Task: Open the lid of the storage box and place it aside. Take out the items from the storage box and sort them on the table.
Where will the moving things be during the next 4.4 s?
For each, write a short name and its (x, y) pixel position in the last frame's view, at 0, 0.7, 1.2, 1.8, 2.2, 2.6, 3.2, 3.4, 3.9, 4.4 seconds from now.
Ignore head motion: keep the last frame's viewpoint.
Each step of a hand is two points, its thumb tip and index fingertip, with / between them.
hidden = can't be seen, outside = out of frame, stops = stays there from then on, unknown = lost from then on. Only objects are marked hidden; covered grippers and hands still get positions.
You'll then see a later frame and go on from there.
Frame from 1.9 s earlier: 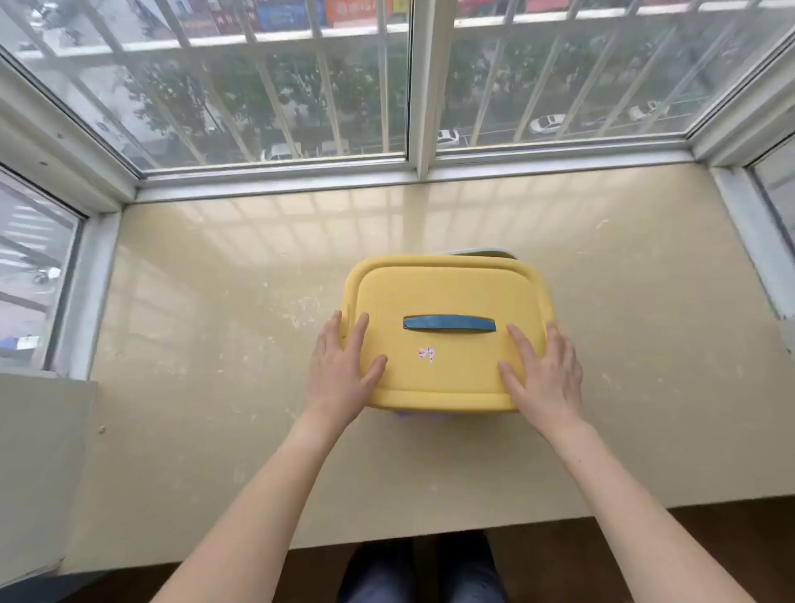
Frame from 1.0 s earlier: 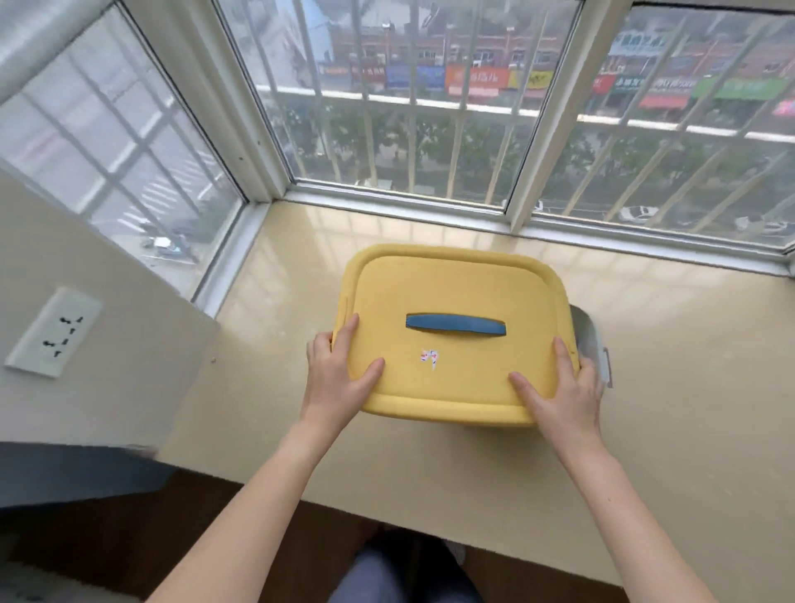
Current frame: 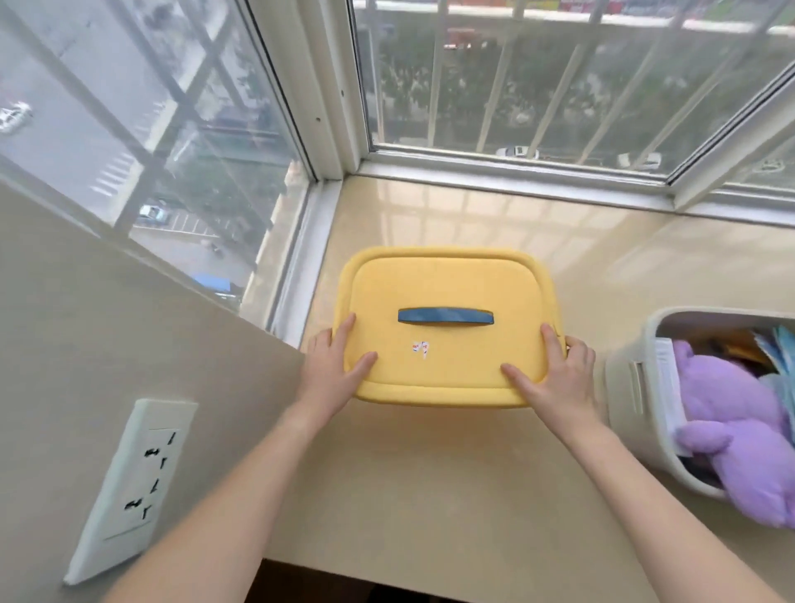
yellow lid with blue handle: (446, 326) (460, 306) stops
blue dragon-print packets: (780, 367) (780, 367) (780, 367) (780, 367) (780, 367) (780, 367) (780, 367) (780, 367) outside outside
left hand: (374, 349)/(348, 313) (402, 324)/(384, 297) (452, 343)/(446, 315) outside outside outside outside outside outside outside
right hand: (505, 362)/(548, 326) (503, 340)/(538, 315) (520, 344)/(535, 317) outside outside outside outside outside outside outside

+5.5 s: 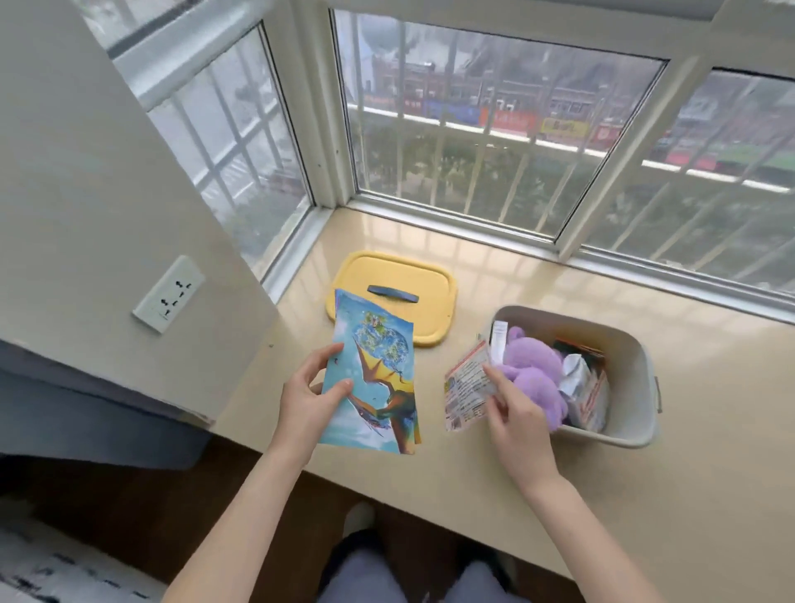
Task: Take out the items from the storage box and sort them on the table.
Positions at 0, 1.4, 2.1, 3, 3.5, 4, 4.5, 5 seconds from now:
blue dragon-print packets: (373, 373) (350, 388) stops
red and white printed sachet: (468, 387) (405, 398) (405, 391) stops
orange cartoon sachet: (579, 348) (579, 348) (579, 348) (579, 348) (579, 348) (579, 348) (588, 340) (595, 356)
left hand: (350, 382)/(346, 346) (331, 399)/(324, 377) (331, 361)/(331, 338) (561, 388)/(544, 363) (558, 398)/(527, 363) (559, 372)/(535, 343) (555, 377)/(534, 346) (550, 400)/(524, 353)
right hand: (491, 400)/(487, 367) (387, 417)/(400, 393) (396, 382)/(411, 359) (628, 422)/(643, 398) (585, 403)/(595, 375) (602, 363)/(604, 341) (614, 353)/(607, 354) (623, 379)/(618, 374)

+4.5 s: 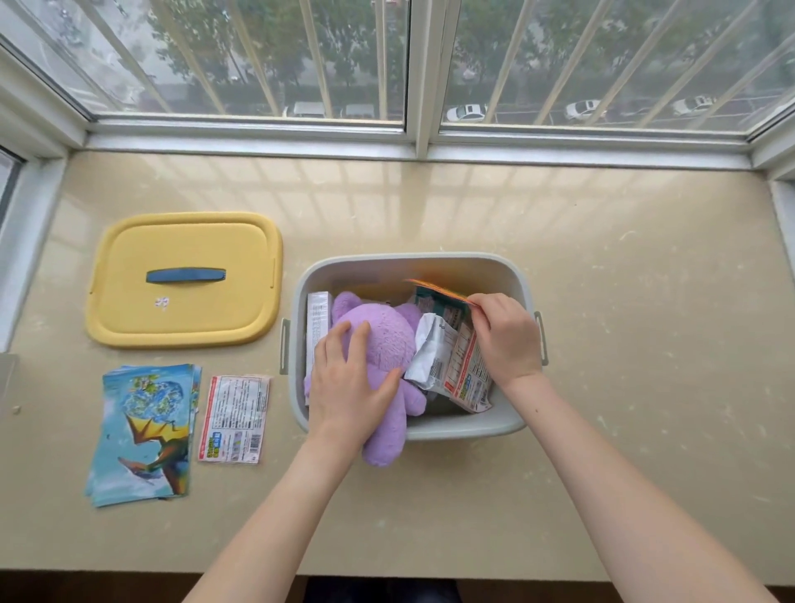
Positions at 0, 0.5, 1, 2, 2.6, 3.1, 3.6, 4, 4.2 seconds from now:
purple plush cat: (376, 367) (372, 366) (242, 414) (42, 484) (126, 433) (103, 434) (2, 447) (24, 443) (38, 454)
orange cartoon sachet: (441, 292) (446, 321) (393, 350) (159, 466) (224, 421) (232, 419) stops
left hand: (396, 368)/(364, 325) (397, 401)/(351, 340) (255, 493)/(173, 418) (6, 543)/outside (117, 471)/(76, 434) (90, 481)/(45, 440) outside (13, 487)/outside outside
right hand: (478, 303)/(472, 302) (487, 348)/(482, 340) (453, 375)/(446, 359) (190, 443)/(184, 444) (234, 419)/(243, 386) (189, 424)/(214, 397) (101, 454)/(126, 420) (105, 461)/(133, 428) (73, 470)/(107, 433)

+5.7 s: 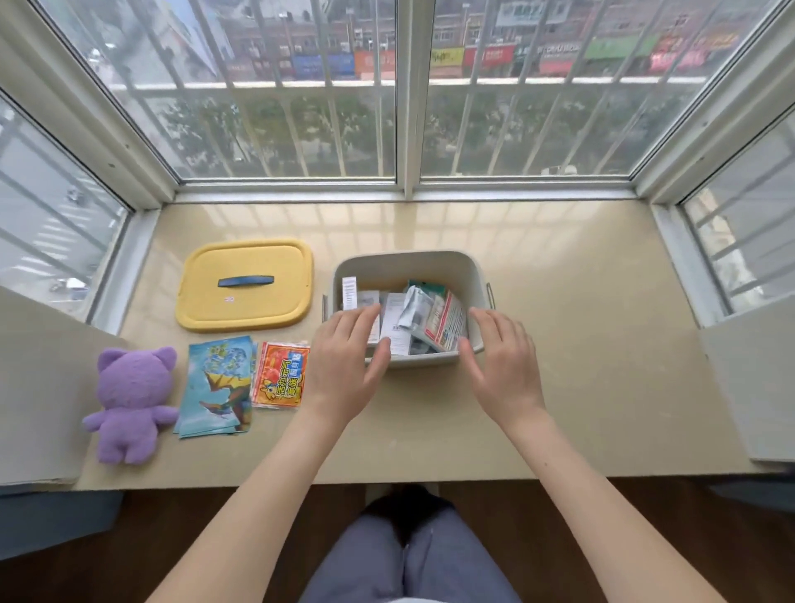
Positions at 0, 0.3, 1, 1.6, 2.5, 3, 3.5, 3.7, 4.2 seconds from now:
bunch of orange sachets: (443, 322) (443, 322) (441, 322) (443, 323) (444, 293) (360, 305) (264, 375) (272, 377) (287, 375)
white and teal wipes pack: (419, 312) (419, 312) (419, 309) (419, 315) (411, 306) (294, 332) (167, 400) (174, 400) (196, 385)
left hand: (384, 336)/(376, 309) (388, 317)/(377, 297) (425, 316)/(406, 284) (420, 318)/(408, 293) (403, 306)/(391, 283) (271, 336)/(244, 311) (144, 403)/(128, 379) (151, 402)/(138, 379) (172, 387)/(159, 370)
right hand: (465, 337)/(474, 314) (452, 318)/(460, 301) (439, 312)/(449, 290) (430, 319)/(435, 298) (456, 299)/(448, 293) (378, 302)/(368, 293) (285, 363)/(275, 358) (292, 370)/(286, 365) (301, 373)/(304, 353)

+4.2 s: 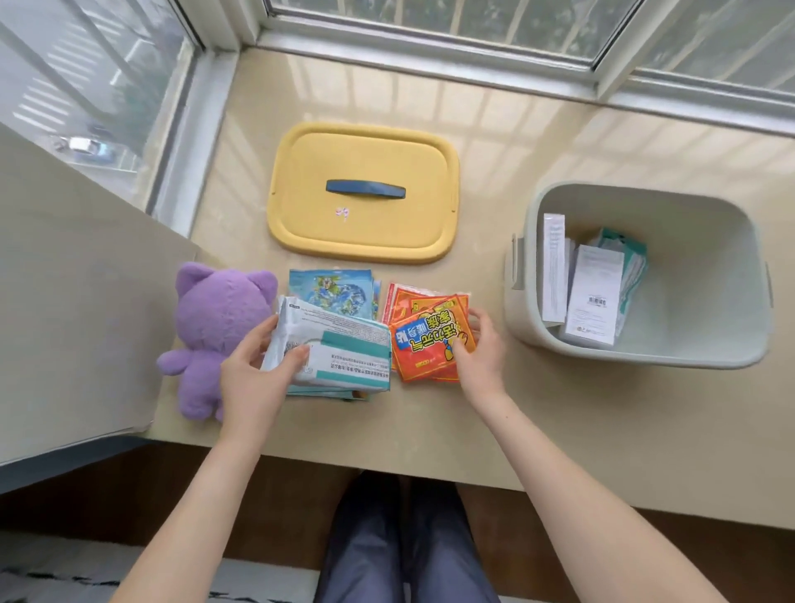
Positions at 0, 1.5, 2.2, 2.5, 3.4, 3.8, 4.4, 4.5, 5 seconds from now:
bunch of orange sachets: (431, 338) (407, 343) stops
white and teal wipes pack: (333, 347) (610, 464) (580, 418) stops
white box with cable drawing: (554, 267) (554, 267) (554, 267) (554, 267) (573, 252) (562, 247) (661, 232) (732, 242) outside
white box with barcode: (595, 295) (595, 295) (595, 295) (595, 295) (603, 293) (597, 291) outside outside outside
left hand: (303, 347)/(280, 317) (613, 477)/(582, 427) (571, 434)/(554, 406) (581, 436)/(560, 397) (578, 297)/(564, 254) (578, 293)/(558, 239) (659, 285)/(628, 224) (730, 302)/(695, 228) outside
right hand: (458, 342)/(463, 313) (729, 471)/(721, 432) (671, 435)/(667, 408) (683, 434)/(676, 404) (600, 297)/(611, 256) (583, 303)/(600, 260) (771, 298)/outside outside outside

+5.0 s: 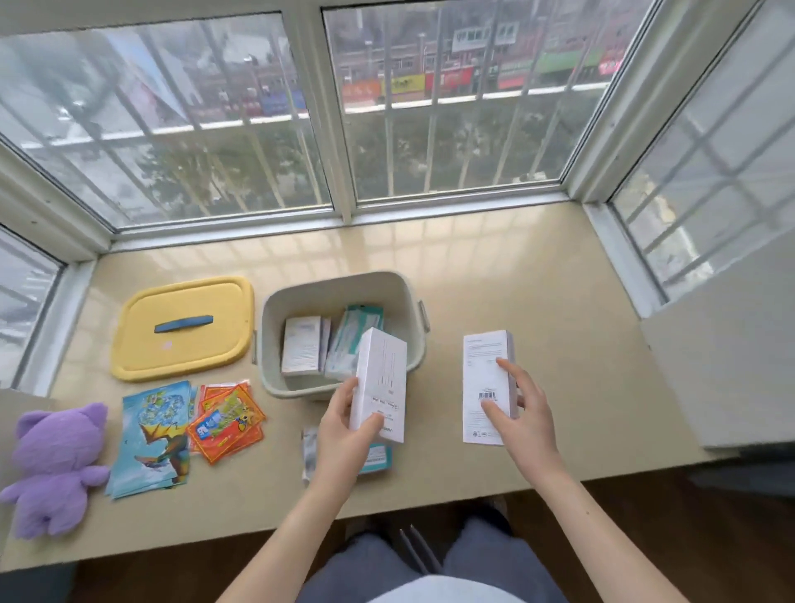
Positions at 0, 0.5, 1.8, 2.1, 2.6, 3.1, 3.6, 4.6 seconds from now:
white box with cable drawing: (380, 384) (525, 325) (486, 359) (486, 359) hidden hidden hidden hidden
white box with barcode: (488, 387) (619, 326) (528, 357) (523, 347) (486, 354) stops
left hand: (380, 419)/(360, 378) (532, 358)/(503, 319) (488, 381)/(471, 362) (477, 379)/(462, 362) (455, 383)/(444, 368) (465, 380)/(453, 363) (521, 377)/(498, 347) (240, 427)/(234, 396)
right hand: (485, 402)/(496, 360) (616, 340)/(626, 299) (530, 367)/(533, 341) (528, 357)/(534, 334) (492, 364)/(496, 345) (511, 358)/(511, 339) (585, 362)/(575, 336) (398, 389)/(409, 361)

